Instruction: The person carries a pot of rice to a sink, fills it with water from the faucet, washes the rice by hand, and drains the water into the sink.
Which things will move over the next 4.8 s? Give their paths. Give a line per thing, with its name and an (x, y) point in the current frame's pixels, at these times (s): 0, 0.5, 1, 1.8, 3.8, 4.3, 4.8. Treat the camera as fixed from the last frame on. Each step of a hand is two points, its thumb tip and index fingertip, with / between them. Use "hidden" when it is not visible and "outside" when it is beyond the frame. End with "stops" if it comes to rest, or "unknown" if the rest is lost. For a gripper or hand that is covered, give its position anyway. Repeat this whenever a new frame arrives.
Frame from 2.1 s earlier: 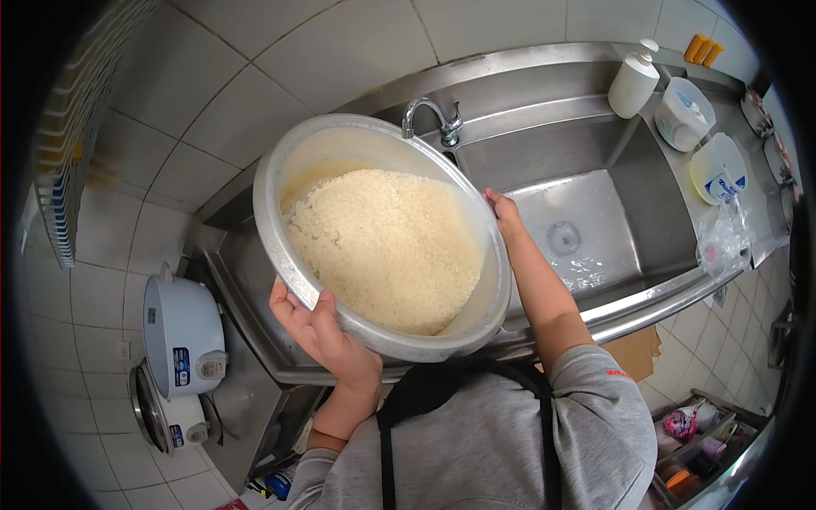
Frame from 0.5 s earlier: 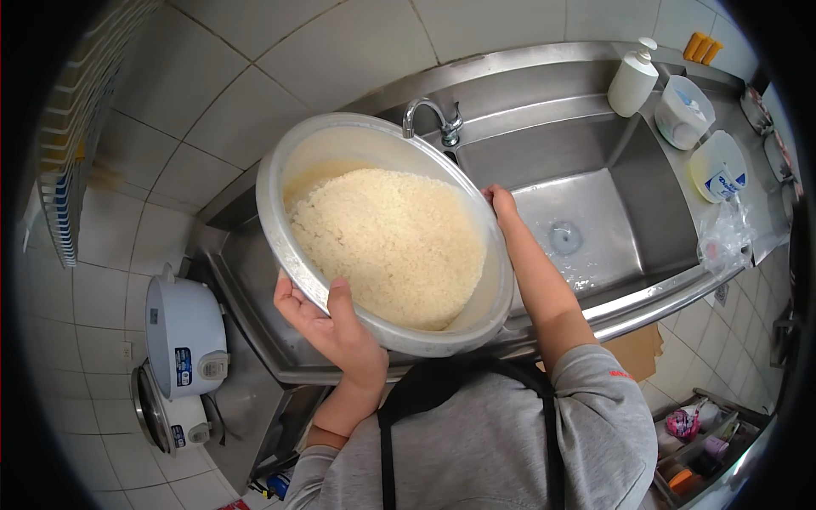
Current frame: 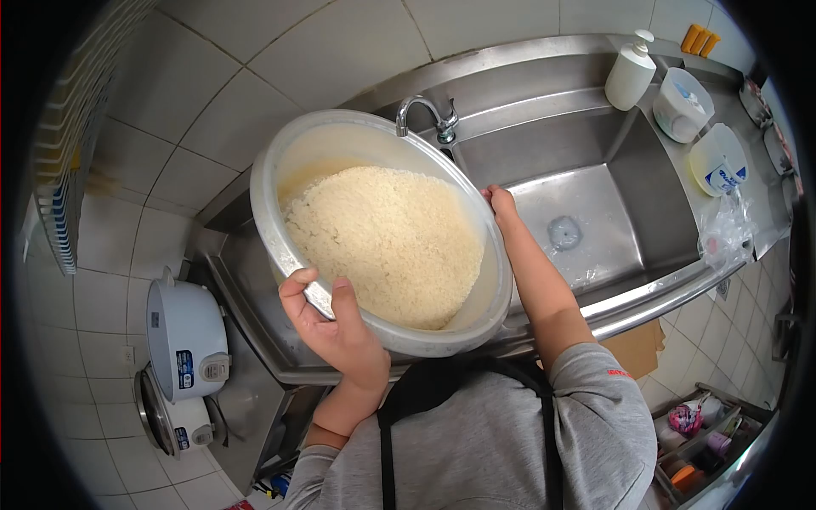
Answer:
curved chrome faucet spout: (420, 99) (418, 98) (438, 98) stops
left hand: (343, 284)/(317, 270) (341, 281)/(328, 294) (342, 281)/(331, 289) (359, 260)/(337, 269) unknown
right hand: (488, 186)/(480, 191) (428, 120)/(419, 124) (499, 90)/(478, 100) (484, 176)/(476, 187) (481, 180)/(475, 188) (482, 186)/(477, 187) (483, 187)/(477, 187)

